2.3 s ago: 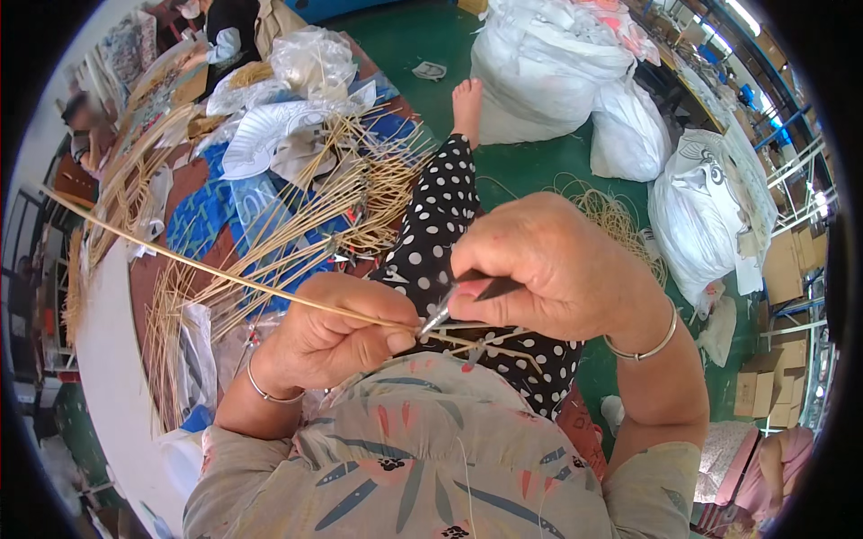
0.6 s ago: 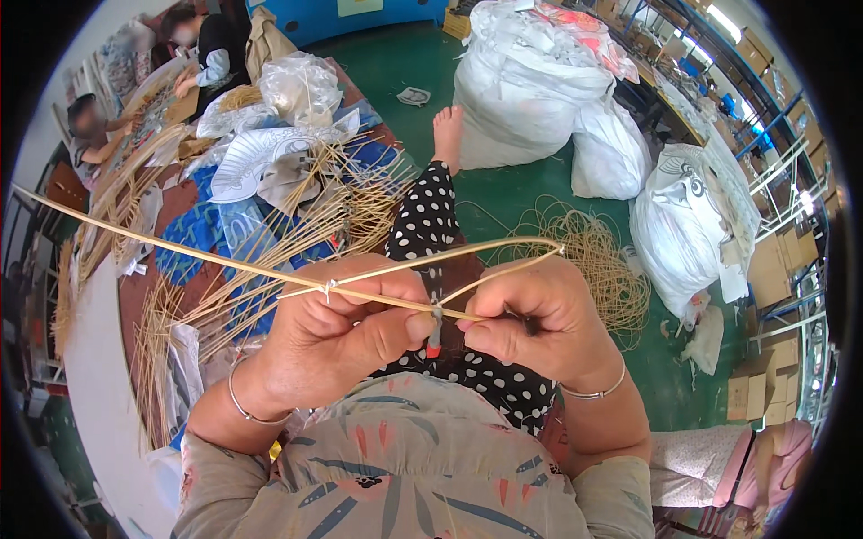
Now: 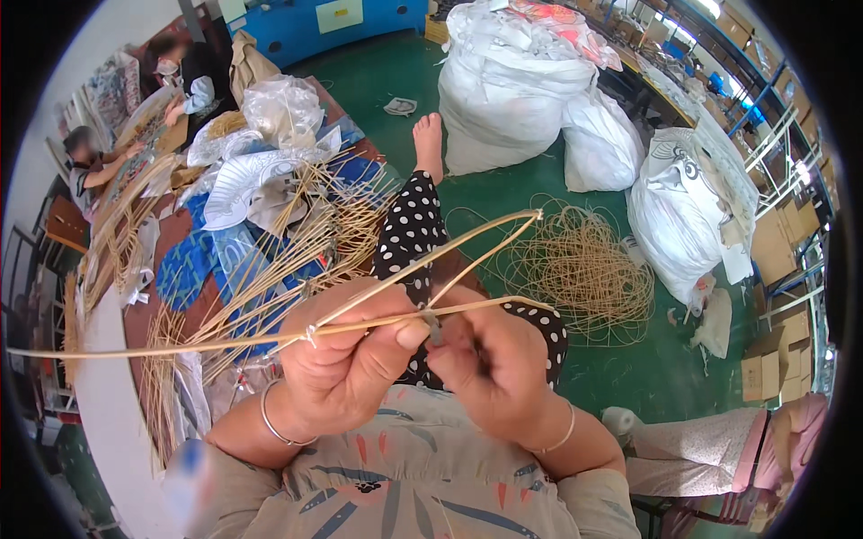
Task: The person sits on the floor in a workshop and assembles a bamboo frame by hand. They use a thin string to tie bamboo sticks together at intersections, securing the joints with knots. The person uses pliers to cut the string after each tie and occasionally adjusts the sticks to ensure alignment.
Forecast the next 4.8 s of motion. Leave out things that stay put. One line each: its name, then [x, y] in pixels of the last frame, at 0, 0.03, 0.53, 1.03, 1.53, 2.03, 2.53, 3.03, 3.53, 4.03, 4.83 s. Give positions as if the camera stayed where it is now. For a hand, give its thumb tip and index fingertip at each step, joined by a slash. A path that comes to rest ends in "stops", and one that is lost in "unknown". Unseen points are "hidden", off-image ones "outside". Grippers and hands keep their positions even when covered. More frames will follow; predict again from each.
bent bamboo stick frame: [371, 322] [373, 322] [351, 320] [270, 329] [312, 370] [366, 414] [406, 431] [398, 393] [406, 390] [331, 345] [513, 462]
black and purple snips: [481, 357] [482, 351] [454, 346] [464, 345] [474, 344] [485, 343] [514, 457] [525, 364] [487, 344] hidden hidden
metal clip with red tip: [433, 329] [432, 328] [410, 327] hidden hidden hidden hidden hidden hidden hidden hidden
thin white string: hidden hidden hidden hidden hidden [462, 451] [461, 460] [476, 468] [475, 466] [488, 479] [513, 502]
left hand: [415, 325]/[417, 322] [416, 326]/[418, 323] [386, 326]/[389, 323] [313, 341]/[321, 341] [421, 455]/[436, 441] [417, 430]/[427, 411] [427, 415]/[440, 388] [437, 426]/[463, 402] [454, 403]/[468, 380] [309, 361]/[320, 336] [493, 460]/[476, 450]
right hand: [438, 346]/[438, 315] [435, 347]/[432, 314] [403, 352]/[403, 323] [354, 312]/[347, 287] outside [414, 380]/[415, 371] [442, 466]/[450, 406] [482, 402]/[460, 367] [456, 380]/[450, 381] outside [497, 501]/[492, 469]

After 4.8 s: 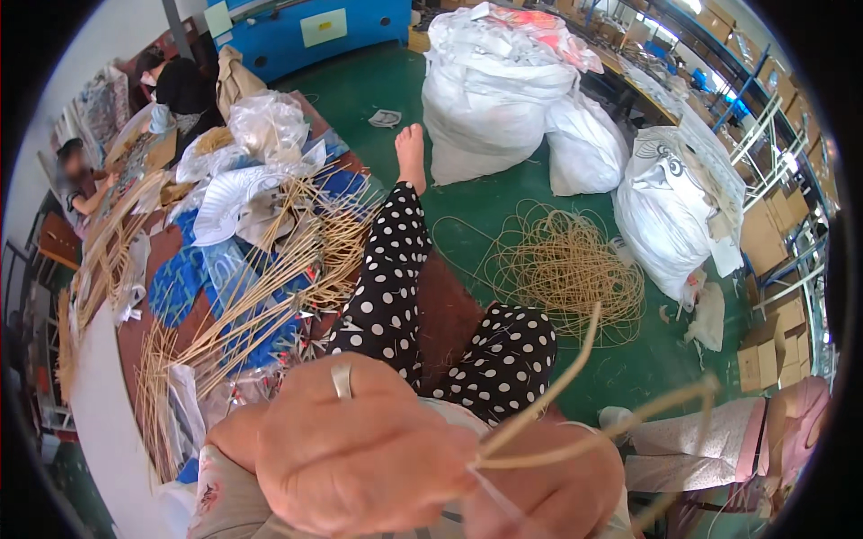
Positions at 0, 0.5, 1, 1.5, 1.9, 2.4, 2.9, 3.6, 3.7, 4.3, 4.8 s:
bent bamboo stick frame: [485, 451] [409, 353] [471, 447] [451, 404] [393, 328] [412, 316] [315, 288] [145, 379] hidden hidden hidden
black and purple snips: hidden [484, 348] [500, 398] [518, 461] [498, 392] [479, 324] [506, 304] [433, 332] [433, 340] [436, 352] [443, 348]
thin white string: [502, 499] [449, 430] [517, 483] [473, 462] [449, 420] [448, 430] hidden hidden hidden hidden hidden
left hand: [465, 450]/[448, 440] [432, 319]/[439, 311] [442, 439]/[440, 432] [454, 388]/[459, 385] [433, 331]/[436, 312] [439, 341]/[460, 314] [348, 305]/[358, 288] [143, 355]/[137, 369] [176, 329]/[171, 339] [288, 280]/[287, 279] [287, 273]/[284, 275]
right hand: [477, 493]/[472, 463] [441, 329]/[453, 324] [472, 514]/[484, 501] [463, 388]/[478, 380] [463, 367]/[483, 333] [479, 342]/[495, 301] [474, 321]/[491, 276] [421, 346]/[419, 325] [421, 353]/[420, 331] [426, 366]/[428, 342] [437, 359]/[441, 339]

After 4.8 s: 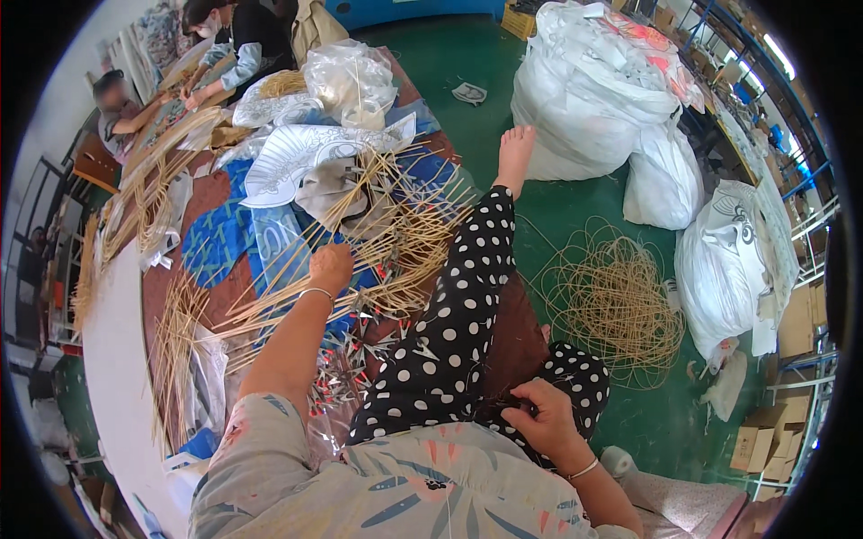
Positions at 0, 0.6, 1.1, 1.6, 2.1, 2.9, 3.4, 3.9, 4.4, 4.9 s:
bent bamboo stick frame: [353, 222] [423, 177] [550, 369] [568, 402] [611, 387] [567, 462] [546, 534] [564, 530] [577, 532] outside
black and purple snips: [516, 404] [540, 388] [694, 364] [727, 401] [745, 432] [743, 442] [683, 499] [649, 513] [615, 523] [591, 513]
metal clip: hidden hidden [573, 344] [593, 377] [640, 366] [594, 433] [580, 529] [594, 514] [602, 512] [574, 530]
metal clip: hidden hidden [635, 389] [640, 437] [660, 442] [630, 476] [619, 508] outside hidden hidden
left hand: [349, 256]/[344, 257] [352, 222]/[350, 220] [351, 332]/[351, 340] [365, 433]/[357, 449] [572, 473]/[579, 400] [570, 476]/[567, 470] [547, 531]/[551, 525] outside/[559, 526] [575, 533]/[590, 528] outside
right hand: [507, 414]/[517, 394] [522, 394]/[535, 366] [673, 347]/[688, 318] [723, 374]/[717, 371] [755, 411]/[742, 400] [759, 420]/[750, 408] [624, 531]/[621, 524] [597, 462]/[588, 446] [561, 527]/[575, 517] outside

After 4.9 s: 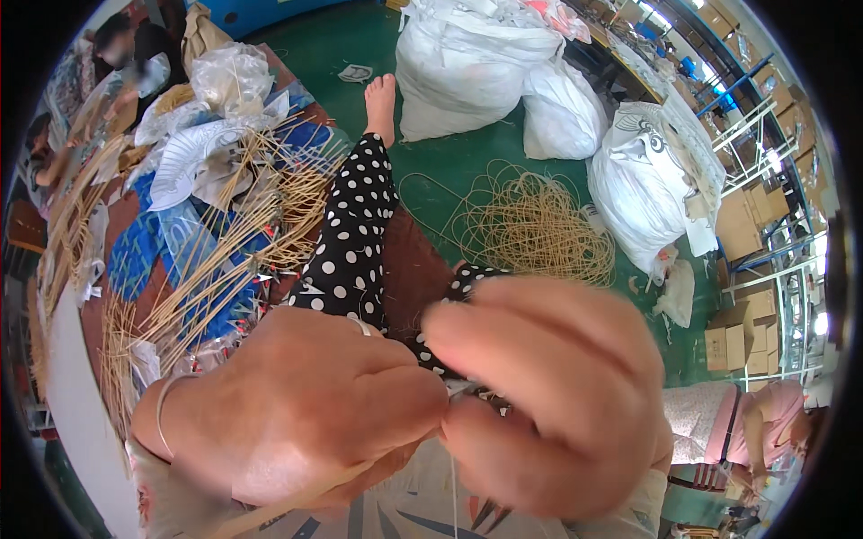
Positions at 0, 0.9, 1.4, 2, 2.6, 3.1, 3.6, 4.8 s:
bent bamboo stick frame: [371, 465] [345, 489] [403, 444] [431, 366] [408, 288] [444, 431] [450, 467] [401, 297]
black and purple snips: [467, 361] [417, 357] [460, 383] [550, 432] [474, 318] [495, 398] [517, 505] [486, 310]
metal clip: [440, 381] [442, 444] [445, 405] [431, 318] [411, 264] [389, 416] [430, 479] [385, 242]
metal clip: hidden hidden hidden hidden hidden [544, 315] [552, 346] hidden
thin white string: [453, 478] [381, 527] [390, 501] [410, 458] [430, 410] [498, 421] [477, 504] [417, 405]
left hand: [408, 431]/[422, 411] [381, 457]/[391, 446] [405, 446]/[401, 421] [416, 368]/[423, 367] [399, 316]/[409, 314] [399, 422]/[384, 422] [431, 472]/[427, 460] [407, 328]/[405, 285]
right hand: [452, 408]/[459, 406] [425, 415]/[413, 415] [404, 351]/[392, 354] [544, 420]/[481, 466] [418, 313]/[423, 308] [451, 504]/[445, 479] [438, 443]/[453, 428] [450, 315]/[498, 279]

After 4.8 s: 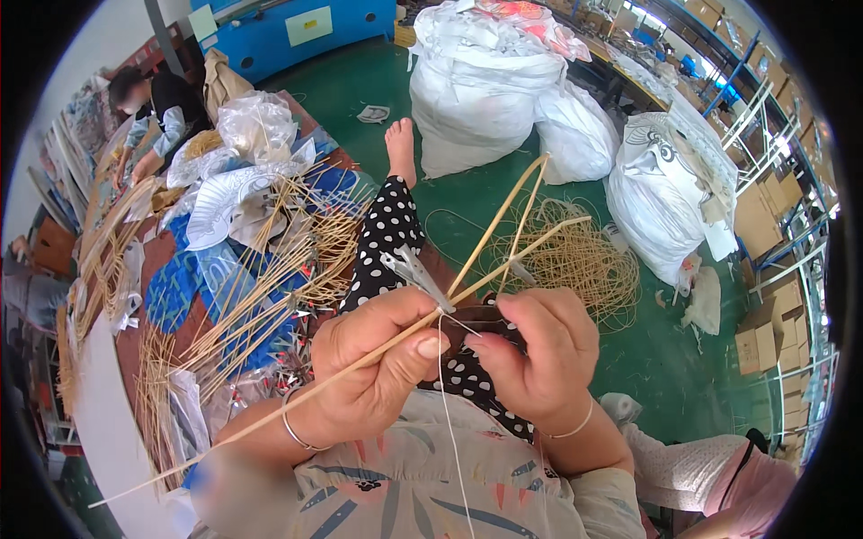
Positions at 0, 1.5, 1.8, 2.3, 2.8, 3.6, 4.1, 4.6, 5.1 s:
bent bamboo stick frame: [431, 318] [418, 371] [381, 372] [240, 321] [302, 285] [369, 312] [341, 302] [338, 325] [339, 322]
black and purple snips: [502, 327] [469, 317] [431, 262] [437, 280] [442, 299] [491, 341] [538, 414] [499, 363] [448, 341]
metal clip: [418, 276] [437, 346] [399, 324] hidden hidden hidden hidden hidden hidden
metal clip: hidden [471, 401] [438, 400] [304, 336] [369, 321] [426, 339] [403, 315] [407, 325] [407, 324]
thin white string: [450, 424] [448, 516] stops
left hand: [437, 341]/[434, 310] [414, 380]/[417, 374] [379, 378]/[379, 376] [226, 325]/[234, 324] [315, 343]/[325, 287] [410, 333]/[410, 333] [384, 312]/[384, 311] [388, 330]/[387, 322] [387, 326]/[385, 326]
right hand: [473, 334]/[508, 301] [446, 358]/[442, 347] [397, 295]/[395, 297] [344, 301]/[334, 302] [402, 322]/[400, 315] [457, 350]/[458, 330] [480, 389]/[489, 359] [447, 379]/[450, 325] [406, 350]/[403, 315]

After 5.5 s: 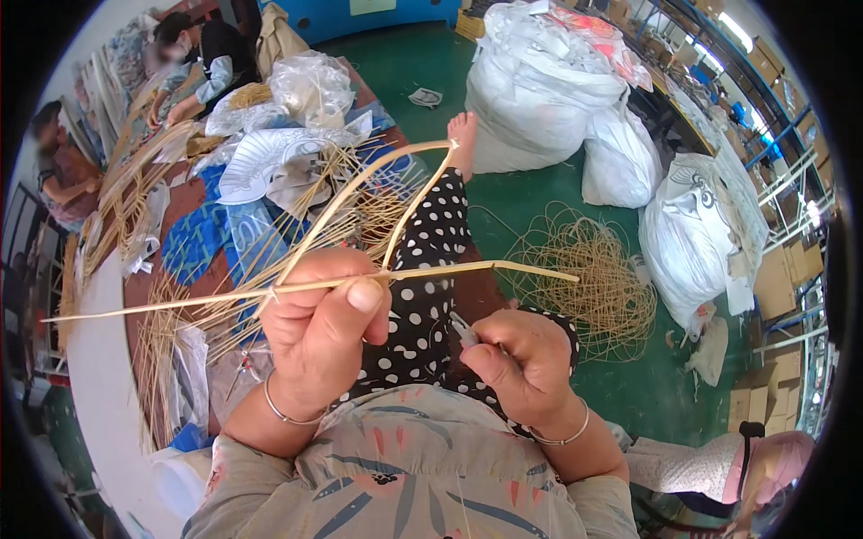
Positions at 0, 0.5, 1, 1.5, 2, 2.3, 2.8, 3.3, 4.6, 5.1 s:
bent bamboo stick frame: [337, 283] [383, 348] [462, 396] [539, 436] [517, 460] [507, 468] [492, 413] [507, 402] [188, 232] [512, 436]
black and purple snips: [512, 357] [503, 271] [560, 309] [623, 356] [625, 467] [594, 478] [685, 365] [600, 383] outside hidden
thin white string: [465, 512] [481, 496] [497, 479] [513, 460] [502, 472] [493, 485] [498, 488] [508, 481] hidden [542, 401]
left hand: [377, 293]/[388, 295] [424, 380]/[433, 387] [507, 488]/[522, 481] [565, 457]/[585, 451] [559, 428]/[565, 404] [531, 444]/[546, 411] [527, 439]/[542, 423] [532, 437]/[559, 416] [150, 318]/[199, 339] [573, 385]/[579, 381]
right hand: [462, 359]/[470, 338] [464, 306]/[459, 291] outside [584, 362]/[595, 355] [549, 458]/[559, 448] [544, 476]/[567, 393] [650, 407]/[649, 356] [543, 411]/[541, 392] outside [689, 497]/[635, 533]

